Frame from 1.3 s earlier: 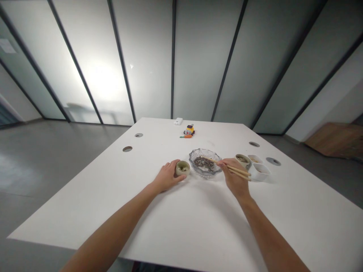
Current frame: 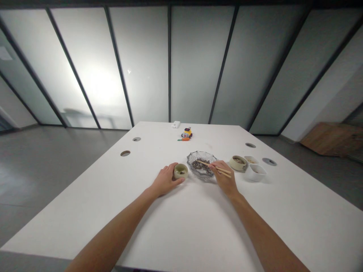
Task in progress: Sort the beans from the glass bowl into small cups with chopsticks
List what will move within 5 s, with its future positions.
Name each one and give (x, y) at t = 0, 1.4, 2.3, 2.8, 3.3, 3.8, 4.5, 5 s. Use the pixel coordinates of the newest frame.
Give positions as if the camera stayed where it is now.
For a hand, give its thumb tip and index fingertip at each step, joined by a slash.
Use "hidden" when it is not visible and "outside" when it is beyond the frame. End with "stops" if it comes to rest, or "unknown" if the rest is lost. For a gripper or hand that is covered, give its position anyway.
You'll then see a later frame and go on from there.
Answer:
right hand: (210, 166)/(208, 168) (213, 166)/(212, 170) (210, 166)/(208, 169) (211, 166)/(209, 169) (208, 168)/(207, 171) (217, 163)/(213, 167) (210, 170)/(209, 173) (210, 170)/(209, 173)

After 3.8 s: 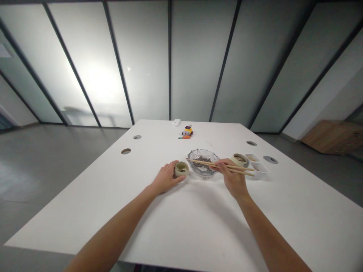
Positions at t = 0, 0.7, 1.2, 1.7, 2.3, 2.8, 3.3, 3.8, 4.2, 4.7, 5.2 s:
pair of wooden chopsticks: (221, 166) (217, 170) (217, 170) (216, 171) (215, 171) (215, 171) (216, 171) (217, 169) (212, 168) stops
right hand: (218, 161)/(214, 165) (211, 167)/(210, 171) (211, 168)/(210, 171) (210, 168)/(209, 172) (210, 168)/(208, 171) (209, 168)/(208, 171) (210, 168)/(208, 171) (211, 167)/(209, 170) (206, 167)/(205, 169) (208, 166)/(207, 170) (209, 167)/(208, 170)

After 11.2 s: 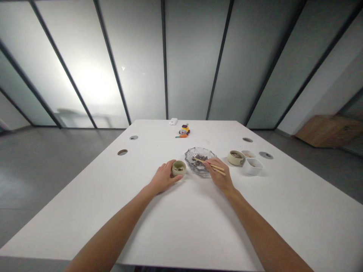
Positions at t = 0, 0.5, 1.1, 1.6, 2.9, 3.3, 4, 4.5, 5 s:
pair of wooden chopsticks: (209, 165) (220, 161) (224, 163) (222, 163) (222, 164) (224, 163) (218, 166) (217, 166) (223, 164)
right hand: (205, 162)/(204, 166) (218, 156)/(214, 160) (220, 159)/(217, 164) (218, 158)/(216, 163) (216, 161)/(215, 164) (218, 157)/(216, 161) (212, 162)/(211, 165) (212, 163)/(210, 165) (218, 158)/(214, 162)

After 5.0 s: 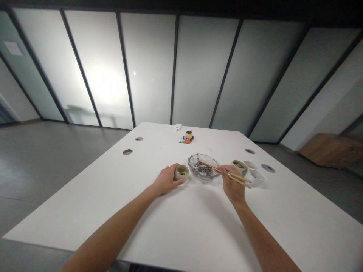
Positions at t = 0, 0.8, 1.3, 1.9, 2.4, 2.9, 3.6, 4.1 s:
pair of wooden chopsticks: (225, 172) (217, 173) (218, 173) (222, 169) (218, 172) (218, 173) (225, 174) (213, 173)
right hand: (221, 167)/(217, 170) (212, 171)/(210, 173) (213, 170)/(211, 172) (222, 166)/(217, 168) (214, 170)/(212, 171) (214, 170)/(212, 173) (217, 168)/(214, 171) (208, 171)/(207, 173)

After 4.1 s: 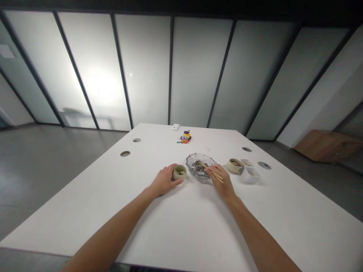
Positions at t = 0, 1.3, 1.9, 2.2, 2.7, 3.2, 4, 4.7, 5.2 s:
pair of wooden chopsticks: (211, 172) (215, 171) (222, 170) (221, 171) (222, 171) (224, 170) (218, 173) (223, 169) (221, 170)
right hand: (206, 170)/(205, 172) (210, 169)/(208, 171) (216, 165)/(214, 168) (214, 166)/(211, 170) (216, 167)/(215, 170) (217, 166)/(215, 169) (212, 170)/(210, 173) (219, 165)/(216, 168) (215, 165)/(213, 168)

